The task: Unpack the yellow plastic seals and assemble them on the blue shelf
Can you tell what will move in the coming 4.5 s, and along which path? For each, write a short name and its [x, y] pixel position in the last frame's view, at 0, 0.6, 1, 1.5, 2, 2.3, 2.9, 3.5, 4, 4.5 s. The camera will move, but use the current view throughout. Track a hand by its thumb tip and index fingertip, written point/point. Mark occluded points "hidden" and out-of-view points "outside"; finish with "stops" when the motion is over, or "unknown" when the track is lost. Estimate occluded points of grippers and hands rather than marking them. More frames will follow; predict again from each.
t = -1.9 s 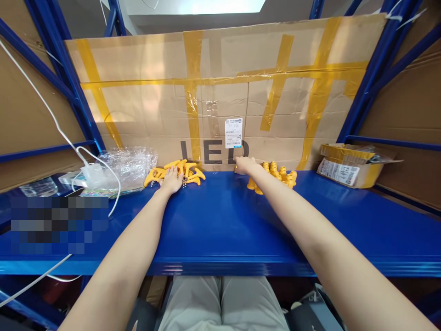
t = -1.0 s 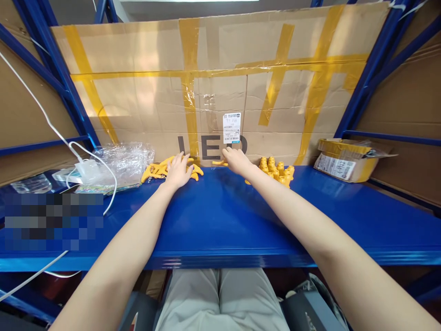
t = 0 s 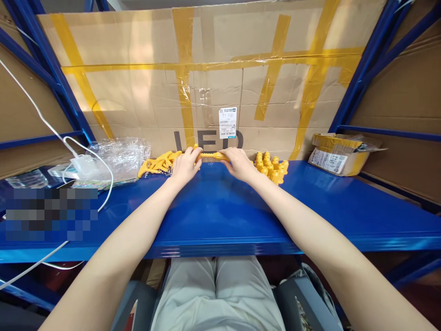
yellow T-shaped corkscrew handle: [197, 154] [200, 160] [184, 153] [162, 156] hidden hidden hidden hidden hidden hidden
yellow plastic sleeve: [220, 156] [222, 161] [238, 153] [242, 176] [245, 178] [245, 178] [245, 178] [240, 176] [232, 176] [230, 172]
yellow T-shaped corkscrew handle: hidden hidden hidden hidden hidden hidden hidden hidden [163, 157] [194, 165]
left hand: [201, 158]/[202, 152] [203, 164]/[204, 156] [187, 157]/[187, 152] [170, 163]/[169, 154] [174, 163]/[171, 154] [175, 162]/[172, 154] [167, 165]/[169, 156] [168, 167]/[167, 162] [170, 159]/[169, 153] [194, 166]/[196, 162]
right hand: [223, 160]/[218, 154] [221, 163]/[219, 161] [236, 155]/[235, 151] [241, 172]/[239, 170] [235, 171]/[237, 167] [239, 176]/[240, 172] [241, 167]/[244, 163] [238, 172]/[240, 171] [231, 178]/[233, 173] [231, 176]/[229, 171]

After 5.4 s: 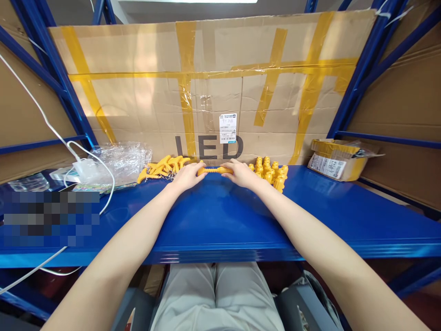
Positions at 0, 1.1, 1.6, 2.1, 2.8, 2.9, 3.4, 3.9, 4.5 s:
right hand: [223, 174]/[220, 166] [224, 165]/[225, 175] [225, 169]/[226, 174] [223, 171]/[226, 171] [224, 170]/[224, 169] [223, 175]/[224, 167] [223, 167]/[226, 174] stops

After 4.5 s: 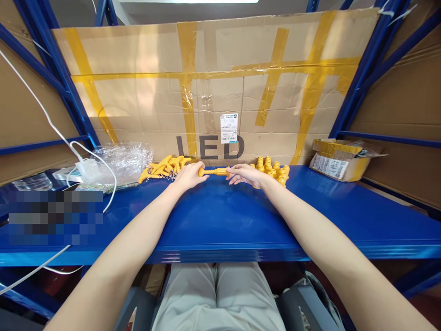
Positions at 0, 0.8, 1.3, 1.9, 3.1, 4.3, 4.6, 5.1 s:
yellow plastic sleeve: [222, 172] [222, 171] [223, 168] [232, 169] hidden hidden hidden hidden
yellow T-shaped corkscrew handle: [202, 172] [201, 172] [203, 170] [228, 167] [241, 165] stops
yellow T-shaped corkscrew handle: hidden hidden hidden hidden hidden [173, 163] [172, 152] [194, 154]
left hand: [207, 176]/[203, 170] [206, 175]/[203, 169] [208, 176]/[207, 164] [198, 171]/[197, 163] [194, 172]/[195, 168] [178, 173]/[183, 164] [177, 162]/[178, 156] [201, 162]/[188, 147]
right hand: [225, 169]/[226, 173] [225, 167]/[226, 173] [226, 163]/[225, 168] [234, 175]/[230, 174] [247, 169]/[243, 169] [222, 189]/[226, 183] [219, 190]/[224, 184] [220, 185]/[219, 180]

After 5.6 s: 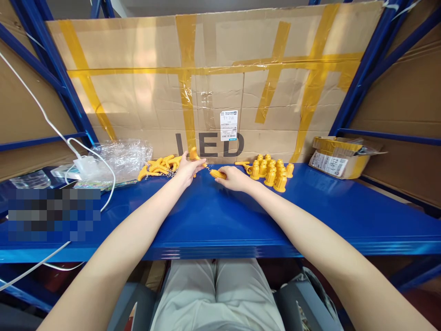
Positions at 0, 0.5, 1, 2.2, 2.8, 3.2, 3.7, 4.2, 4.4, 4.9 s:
yellow T-shaped corkscrew handle: [195, 155] [201, 171] [202, 171] [201, 169] stops
left hand: [206, 159]/[190, 148] [208, 172]/[206, 164] [205, 173]/[208, 168] [204, 172]/[205, 171] [204, 173]/[204, 170] stops
right hand: [216, 180]/[217, 178] [225, 175]/[224, 171] [225, 175]/[222, 170] [225, 163]/[227, 173] [224, 168]/[229, 167] [227, 157]/[228, 173] [224, 170]/[224, 166] [223, 167]/[224, 167] [223, 166]/[225, 169] [220, 172]/[223, 166]

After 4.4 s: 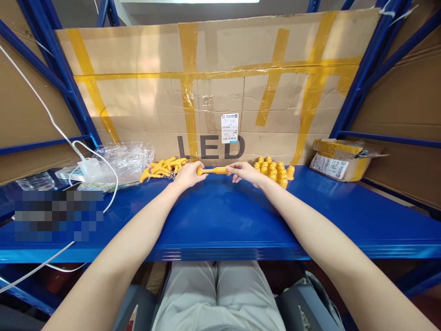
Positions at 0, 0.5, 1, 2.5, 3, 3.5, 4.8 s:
yellow plastic sleeve: [221, 170] [220, 169] [222, 171] [243, 170] [242, 173] [242, 173] hidden
yellow T-shaped corkscrew handle: [201, 170] [200, 170] [202, 171] [240, 164] stops
yellow plastic sleeve: hidden hidden hidden hidden hidden [255, 178] [229, 179]
left hand: [206, 175]/[204, 170] [206, 174]/[203, 170] [209, 175]/[205, 170] [198, 173]/[199, 163] [198, 173]/[200, 165] [198, 173]/[201, 174] [184, 172]/[187, 168]
right hand: [224, 168]/[226, 171] [221, 174]/[224, 169] [223, 162]/[227, 176] [242, 173]/[241, 169] [251, 165]/[249, 165] [255, 172]/[253, 171] [226, 184]/[228, 177]

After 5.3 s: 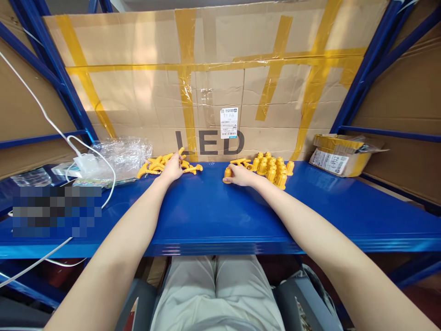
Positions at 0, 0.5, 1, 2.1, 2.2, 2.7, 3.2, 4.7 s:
yellow plastic sleeve: [227, 175] [227, 175] [228, 174] [227, 173] [229, 172] [224, 168] [223, 168] [221, 167]
yellow T-shaped corkscrew handle: [180, 154] [171, 150] [195, 172] [200, 172] [200, 172] [202, 166] stops
left hand: [179, 167]/[184, 161] [182, 149]/[183, 149] [201, 162]/[196, 166] [202, 175]/[200, 174] [202, 175]/[201, 174] [206, 168]/[207, 163] [207, 171]/[205, 169] [204, 173]/[203, 170]
right hand: [225, 179]/[227, 173] [224, 180]/[227, 174] [224, 180]/[227, 173] [231, 177]/[231, 173] [233, 176]/[232, 172] [227, 172]/[224, 167] [224, 171]/[223, 164] [224, 169]/[226, 168]

